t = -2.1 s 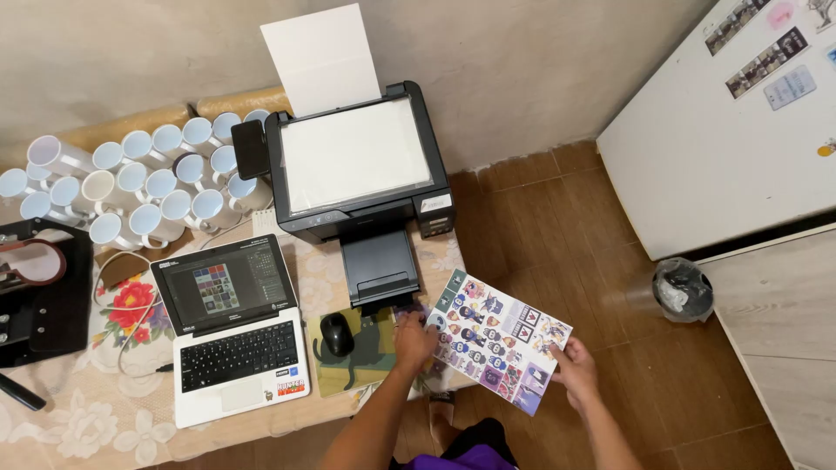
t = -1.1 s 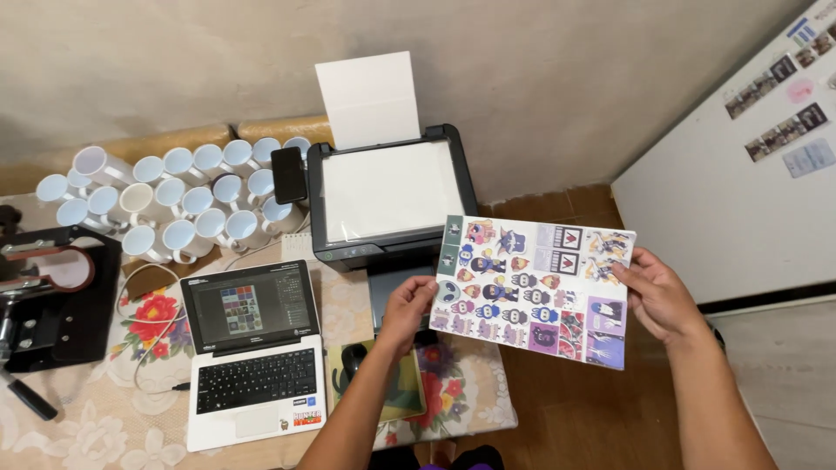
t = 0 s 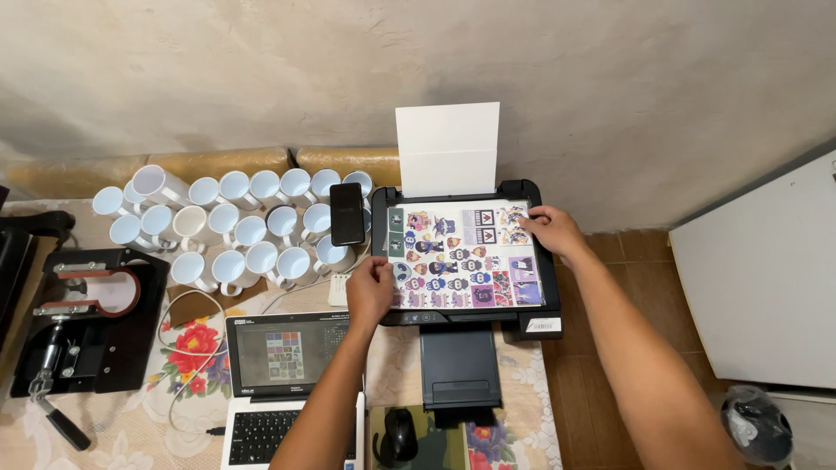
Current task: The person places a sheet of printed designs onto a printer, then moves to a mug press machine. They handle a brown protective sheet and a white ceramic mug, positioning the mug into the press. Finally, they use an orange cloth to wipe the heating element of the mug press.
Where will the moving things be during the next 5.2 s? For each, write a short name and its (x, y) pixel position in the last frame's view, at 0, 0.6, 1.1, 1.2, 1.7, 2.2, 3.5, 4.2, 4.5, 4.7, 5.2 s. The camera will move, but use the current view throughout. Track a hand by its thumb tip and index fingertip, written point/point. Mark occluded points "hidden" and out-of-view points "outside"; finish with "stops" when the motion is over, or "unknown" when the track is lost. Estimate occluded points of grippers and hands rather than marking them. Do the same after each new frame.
printed sheet of cartoon designs: (464, 256) (454, 266) (451, 279) (451, 281) (460, 274) (460, 261) (458, 258) (458, 260) (459, 258) (459, 257) (456, 252)
stack of white paper sheets: (460, 206) (460, 211) (458, 221) (458, 220) (464, 218) (466, 316) (464, 313) stops
left hand: (388, 268)/(388, 265) (377, 278)/(378, 273) (374, 292)/(376, 288) (374, 294)/(376, 290) (385, 283)/(385, 279) (389, 278)/(390, 276) (412, 322)/(392, 289) (410, 319)/(391, 289) (413, 319)/(394, 287) (426, 315)/(401, 273) (435, 288)/(404, 243)
right hand: (517, 221)/(528, 214) (503, 226)/(524, 217) (497, 245)/(519, 227) (494, 242)/(517, 220) (498, 233)/(518, 213) (516, 228)/(525, 206) (521, 319)/(508, 265) (520, 316)/(513, 264) (520, 317)/(509, 257) (517, 325)/(502, 254) (513, 316)/(504, 249)

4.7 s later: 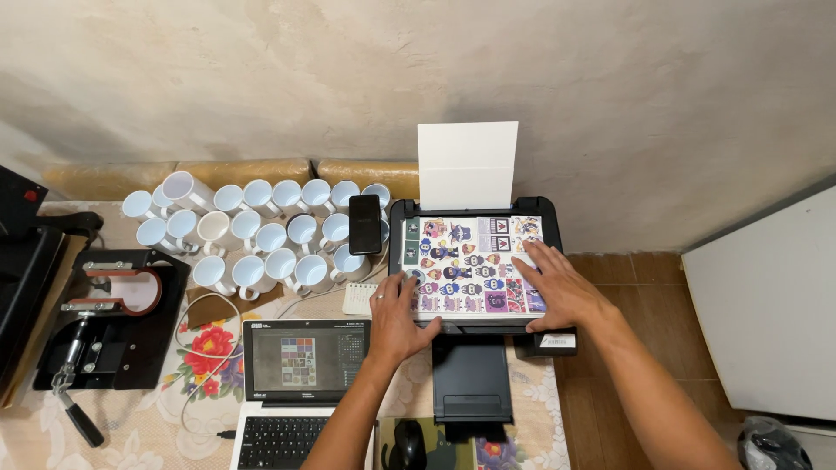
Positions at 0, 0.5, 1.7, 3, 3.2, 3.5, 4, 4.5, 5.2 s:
black computer mouse: (409, 444) (409, 444) (409, 444) (409, 444) (409, 444) (409, 444) (425, 436) (441, 449) (497, 457)
green mouse pad with black cat: (431, 449) (431, 449) (431, 449) (431, 449) (431, 449) (431, 449) (450, 450) (436, 442) (478, 453)
left hand: (438, 322)/(415, 279) (448, 296)/(418, 251) (441, 262)/(418, 233) outside outside outside outside outside outside
right hand: (528, 335)/(514, 264) (525, 326)/(516, 259) (525, 320)/(514, 245) unknown

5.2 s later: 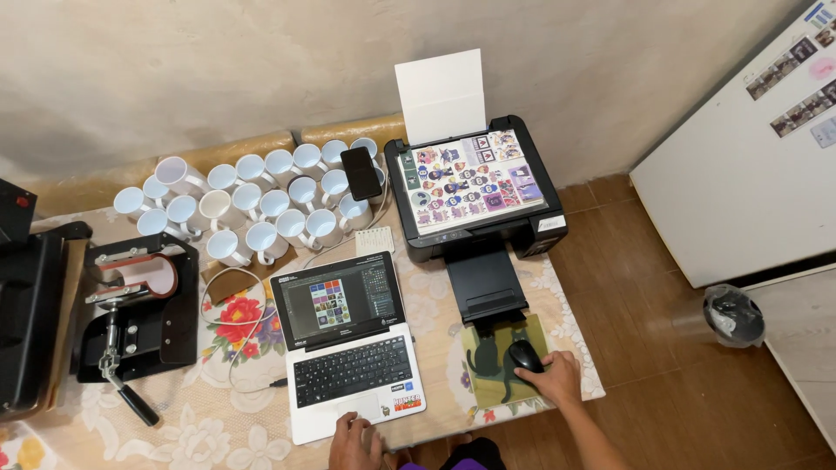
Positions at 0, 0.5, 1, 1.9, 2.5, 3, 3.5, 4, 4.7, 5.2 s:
white laptop: (346, 341) (346, 341) (352, 343) (373, 347) (391, 345) (397, 342) (398, 343) stops
white USB cable: (238, 322) (238, 322) (238, 322) (238, 322) (238, 322) (238, 322) (238, 322) (238, 322) (256, 308) (279, 268)
left hand: (380, 431)/(369, 424) (313, 385)/(302, 382) (289, 323)/(293, 318) (308, 321)/(315, 319) (326, 318)/(331, 319) (332, 316)/(336, 317) (335, 324)/(333, 317) (269, 357)/(262, 356) (254, 303)/(265, 309) (313, 288)/(316, 277)
right hand: (515, 369)/(540, 366) (459, 396)/(464, 390) (420, 411)/(430, 399) (458, 416)/(457, 404) (475, 417)/(472, 408) (479, 415)/(474, 405) (475, 407)/(479, 399) (473, 408)/(471, 404) (434, 418)/(431, 416) (383, 368)/(385, 358)

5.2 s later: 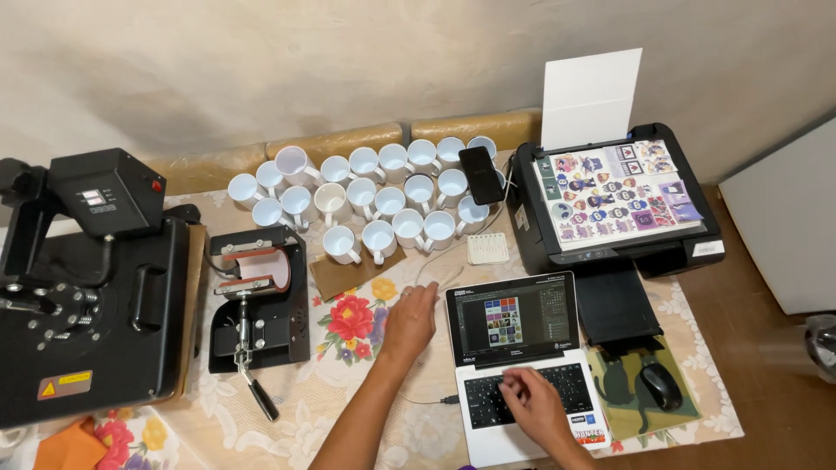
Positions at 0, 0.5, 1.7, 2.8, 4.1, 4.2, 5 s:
white USB cable: (425, 281) (449, 257) (445, 255) (440, 282) (450, 295) stops
left hand: (433, 298)/(435, 286) (446, 251)/(453, 244) (435, 306)/(446, 295) (415, 342)/(399, 339) (326, 417)/(317, 405) (299, 421)/(291, 413) (184, 401)/(183, 402)
right hand: (503, 387)/(502, 375) (475, 277)/(485, 239) (505, 268)/(504, 263) (516, 420)/(514, 412) (479, 435)/(474, 430) (472, 436)/(466, 429) outside/(349, 462)

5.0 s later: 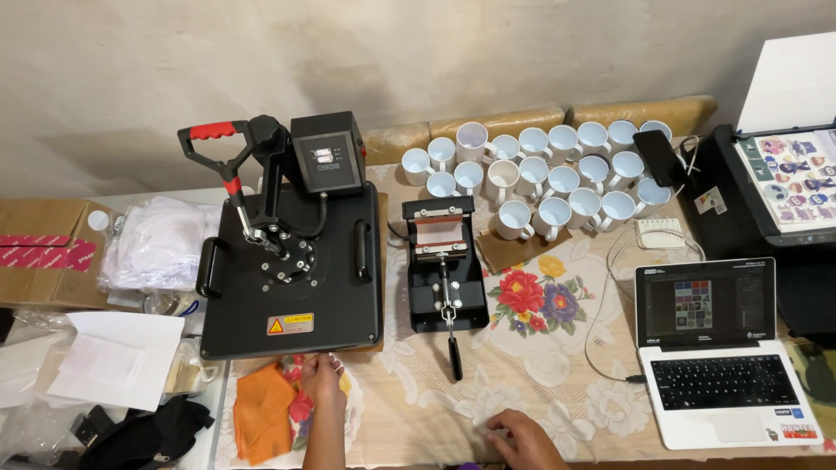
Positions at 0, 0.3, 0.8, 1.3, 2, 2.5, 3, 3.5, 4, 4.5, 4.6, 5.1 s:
large brown protective sheet: (383, 268) (383, 268) (383, 268) (383, 268) (383, 268) (383, 268) (383, 268) (394, 280) (343, 374) (403, 384) (425, 384) (531, 407)
left hand: (325, 355)/(326, 355) (321, 354)/(323, 354) (398, 342)/(400, 349) (414, 323)/(404, 314) (404, 337)/(398, 317) (408, 344)/(404, 340) (379, 353)/(381, 352) (383, 367)/(383, 364) (416, 428)/(421, 429) (326, 443)/(342, 437) (350, 435)/(360, 429) (441, 433)/(435, 422)
right hand: (489, 438)/(486, 427) (485, 428)/(484, 422) (479, 316)/(486, 297) (481, 321)/(481, 273) (473, 318)/(472, 275) (468, 322)/(472, 277) (482, 374)/(482, 340) (452, 394)/(442, 372) (410, 375)/(419, 377) (459, 408)/(482, 411) (486, 421)/(513, 422) (634, 437)/(655, 444)

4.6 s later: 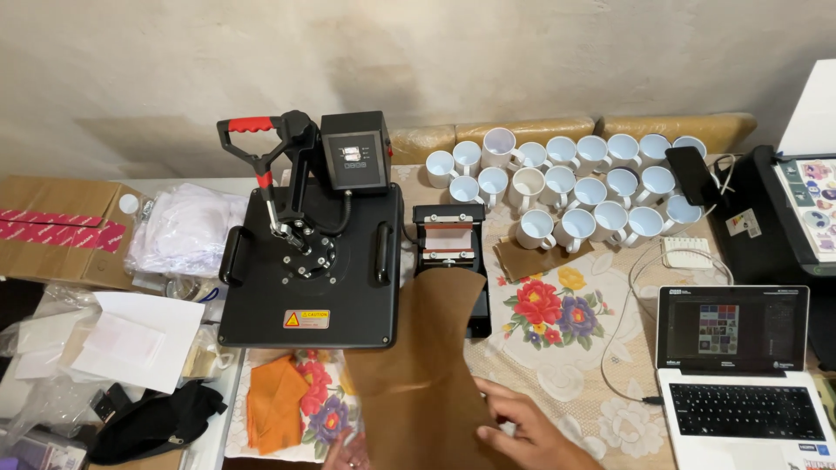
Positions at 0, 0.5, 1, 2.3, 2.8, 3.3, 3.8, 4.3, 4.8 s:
large brown protective sheet: (421, 385) (529, 415) (503, 413) (479, 412) (476, 414) (482, 408) (483, 405) (487, 406) (487, 411)
left hand: (345, 425)/(355, 419) (435, 430)/(430, 419) (407, 450)/(404, 437) (380, 450)/(376, 439) (383, 445)/(381, 425) (391, 444)/(390, 423) (392, 439)/(384, 417) (395, 439)/(391, 415) (394, 443)/(388, 423)
right hand: (479, 427)/(507, 429) (631, 453)/(652, 463) (586, 453)/(603, 466) (575, 396)/(579, 401) (583, 391)/(583, 395) (562, 420)/(557, 423) (561, 413)/(555, 418) (561, 409)/(556, 415) (566, 400)/(561, 407)

